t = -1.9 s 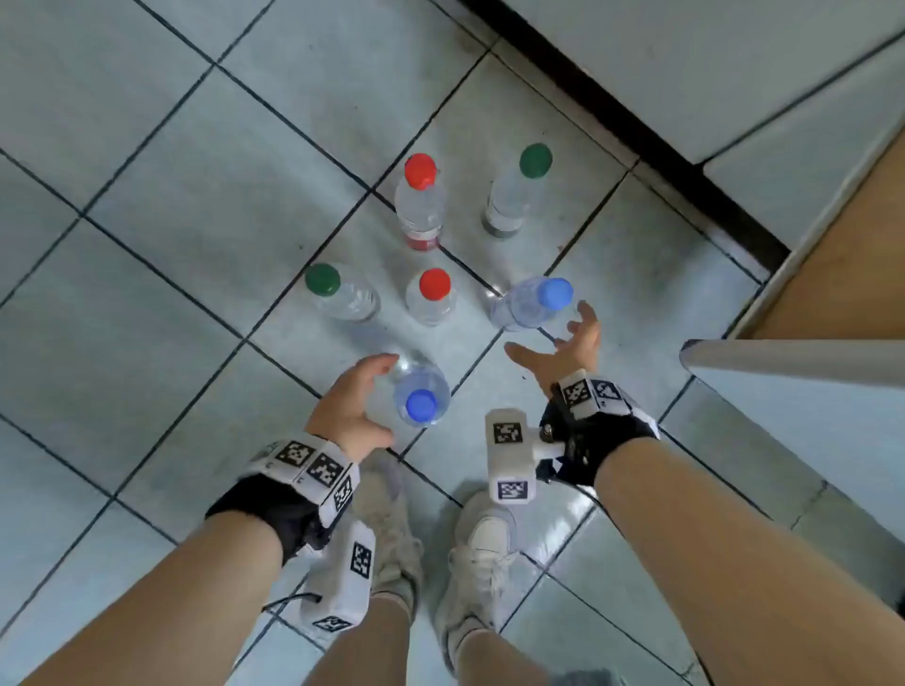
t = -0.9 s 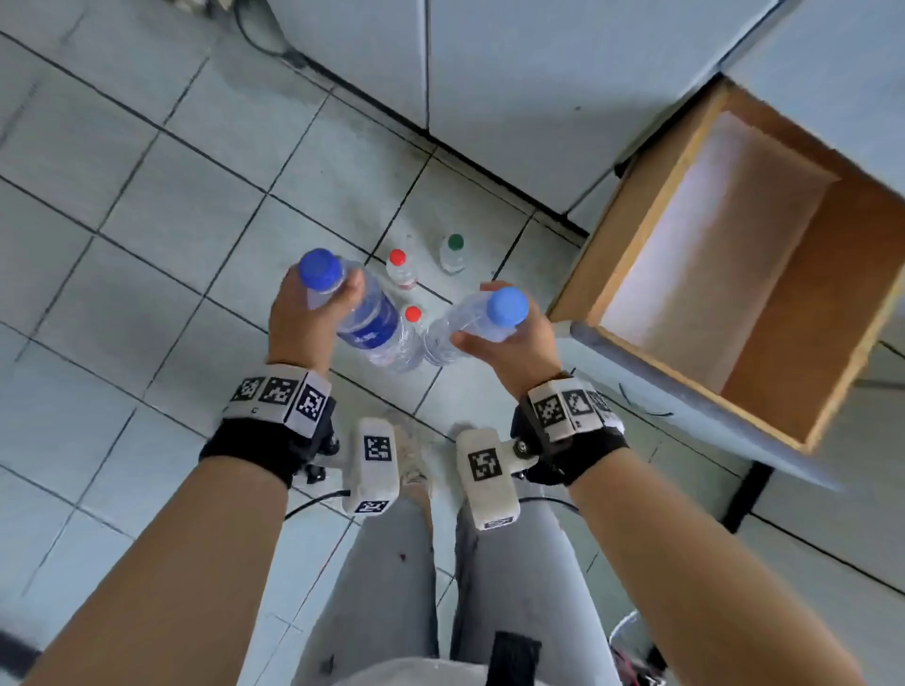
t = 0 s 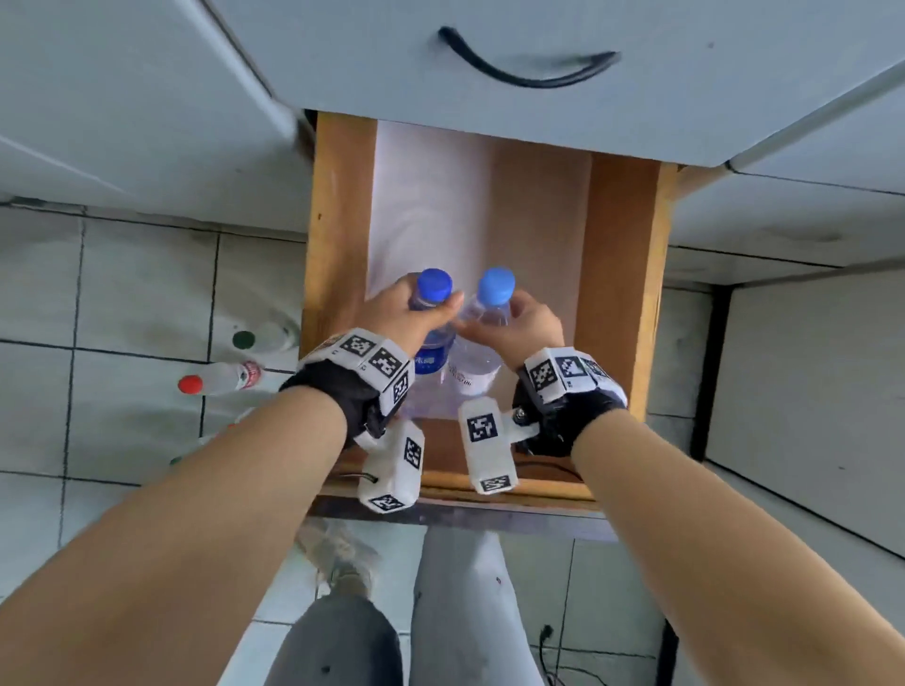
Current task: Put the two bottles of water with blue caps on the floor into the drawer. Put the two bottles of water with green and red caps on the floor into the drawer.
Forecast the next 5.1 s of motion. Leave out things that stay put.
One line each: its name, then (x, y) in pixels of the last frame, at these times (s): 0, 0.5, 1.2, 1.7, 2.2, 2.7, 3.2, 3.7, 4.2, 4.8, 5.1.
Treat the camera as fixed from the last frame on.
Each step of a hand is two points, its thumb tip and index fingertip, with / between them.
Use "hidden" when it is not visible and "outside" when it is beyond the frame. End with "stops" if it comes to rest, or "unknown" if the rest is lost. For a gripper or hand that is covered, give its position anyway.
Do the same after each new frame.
bottle with dark blue cap and blue label: (431, 339) (414, 298) (438, 330) stops
bottle with light blue cap: (481, 337) (452, 319) (500, 326) stops
bottle with green cap and green label: (209, 450) (209, 450) (209, 450) (209, 450) (205, 453) (130, 502) outside (280, 357) (425, 320) (348, 321) (348, 321)
bottle with red cap and red label: (244, 430) (244, 430) (244, 430) (244, 430) (249, 428) (202, 467) outside (474, 367) (539, 329) (556, 341) (556, 341)
left hand: (464, 293)/(448, 289) (426, 315)/(389, 274) (179, 309)/(197, 283) (29, 487)/(12, 476) (214, 461)/(194, 445) (105, 494)/(109, 481) outside (260, 310)/(302, 257) (445, 276)/(431, 275) (403, 291)/(416, 278) outside
right hand: (452, 313)/(482, 306) (456, 340)/(476, 294) (294, 332)/(293, 308) (138, 465)/(122, 454) (259, 446)/(252, 405) (196, 480)/(215, 436) outside (466, 330)/(520, 261) (520, 313)/(555, 303) (467, 316)/(471, 301) (136, 343)/(99, 333)

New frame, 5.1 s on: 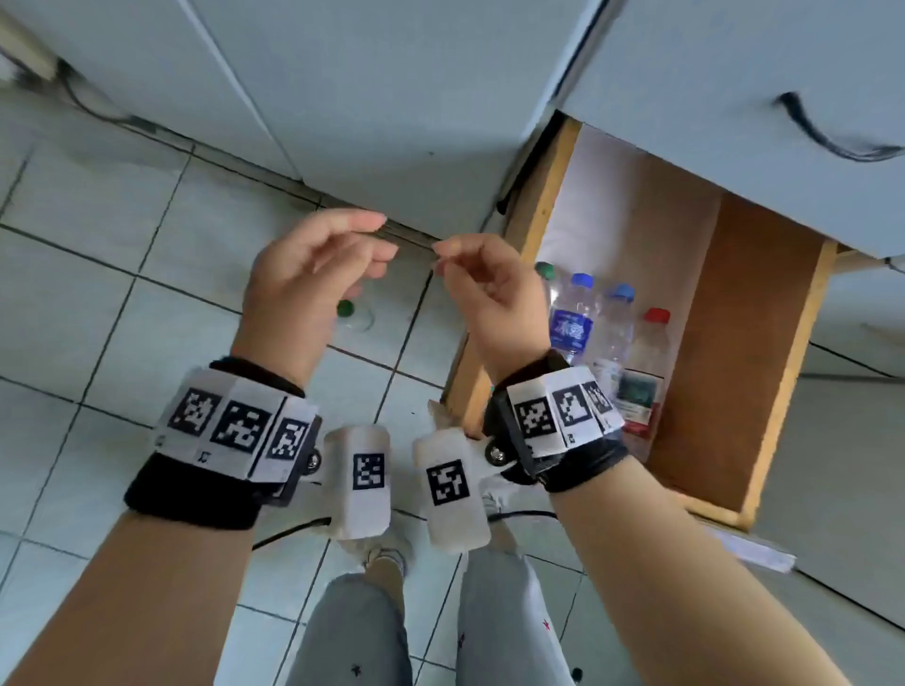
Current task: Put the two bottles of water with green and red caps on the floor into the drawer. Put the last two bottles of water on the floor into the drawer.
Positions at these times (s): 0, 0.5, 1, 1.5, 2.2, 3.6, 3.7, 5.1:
bottle with red cap and red label: (300, 339) (300, 339) (301, 334) (243, 355) (579, 244) (546, 336) (546, 334) (575, 350)
bottle with green cap and green label: (352, 311) (352, 311) (352, 312) (303, 335) (672, 252) (603, 351) (601, 350) (639, 359)
left hand: (369, 241)/(395, 217) (249, 352)/(232, 329) (307, 333)/(299, 317) (238, 335)/(227, 320) (631, 107)/(619, 119) (568, 342)/(529, 284) (567, 342)/(529, 282) (678, 272)/(655, 261)
right hand: (448, 269)/(435, 251) (324, 336)/(352, 310) (351, 328)/(363, 301) (288, 345)/(299, 311) (676, 223)/(689, 185) (586, 379)/(614, 383) (586, 376)/(614, 381) (679, 310)/(694, 329)

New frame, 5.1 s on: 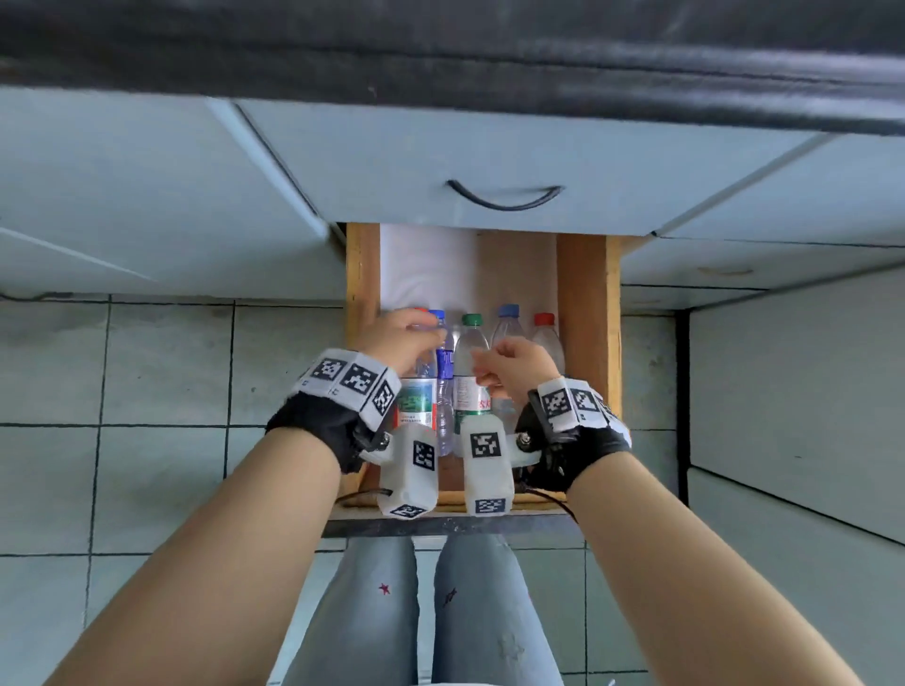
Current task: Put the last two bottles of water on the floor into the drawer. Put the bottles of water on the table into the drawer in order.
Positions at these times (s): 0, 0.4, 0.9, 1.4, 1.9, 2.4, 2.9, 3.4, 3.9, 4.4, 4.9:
white-capped Wahaha water bottle: hidden hidden hidden hidden (488, 328) (466, 384) (462, 387) (415, 358) stops
white-capped Wahaha water bottle: hidden hidden hidden hidden (580, 315) (509, 383) (501, 382) stops
left hand: (444, 331)/(439, 318) outside unknown
right hand: (468, 354)/(478, 369) outside unknown

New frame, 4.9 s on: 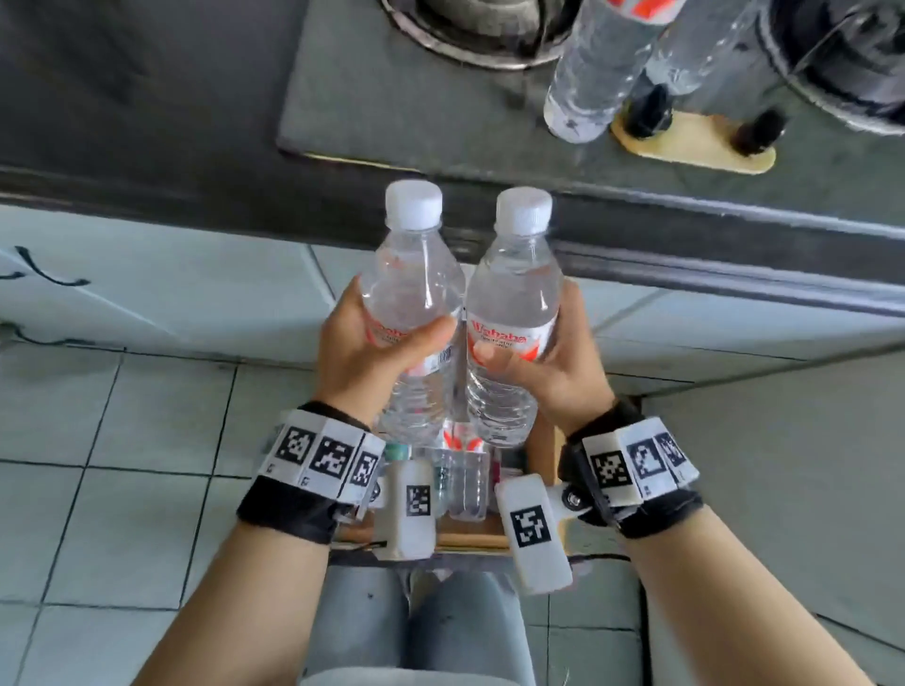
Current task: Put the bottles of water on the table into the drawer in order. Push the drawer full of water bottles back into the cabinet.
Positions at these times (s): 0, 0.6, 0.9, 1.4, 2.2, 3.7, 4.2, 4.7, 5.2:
white-capped Wahaha water bottle: (413, 318) (417, 433) (411, 435) (411, 425) stops
white-capped Wahaha water bottle: (511, 322) (508, 435) (503, 438) (517, 422) (517, 422) hidden hidden hidden hidden
white-capped Wahaha water bottle: (605, 59) (605, 59) (605, 59) (605, 59) outside (458, 434) (454, 440) stops
white-capped Wahaha water bottle: (700, 40) (700, 40) (700, 40) (700, 40) outside (505, 438) (496, 441) stops
left hand: (444, 328)/(418, 280) (446, 422)/(399, 391) (435, 423)/(396, 400) (485, 322)/(498, 327) outside (488, 418)/(452, 395) (473, 434)/(443, 388) (426, 443)/(430, 430) (380, 563)/(391, 586)
right hand: (472, 344)/(515, 278) (487, 443)/(528, 420) (504, 465)/(521, 431) (549, 351)/(540, 344) outside (487, 444)/(508, 432) (475, 448)/(497, 434) (489, 484)/(495, 473) (500, 565)/(478, 589)

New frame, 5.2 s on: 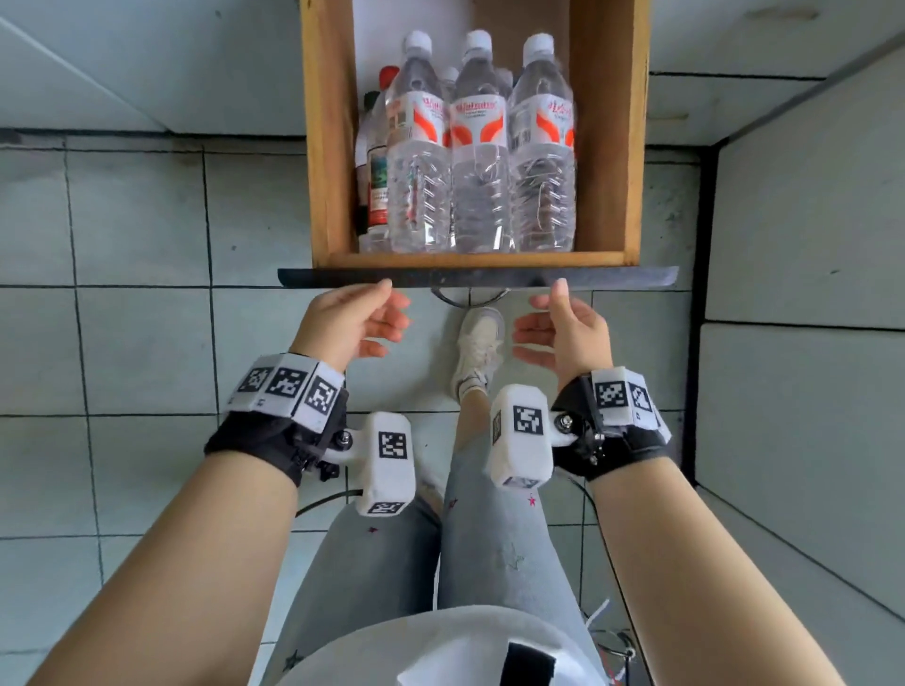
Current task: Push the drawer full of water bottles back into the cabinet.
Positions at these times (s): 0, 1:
wooden drawer: (475, 141) (473, 85)
left hand: (389, 275)/(408, 299) (357, 179)/(376, 199)
right hand: (554, 276)/(525, 306) (559, 183)/(537, 208)

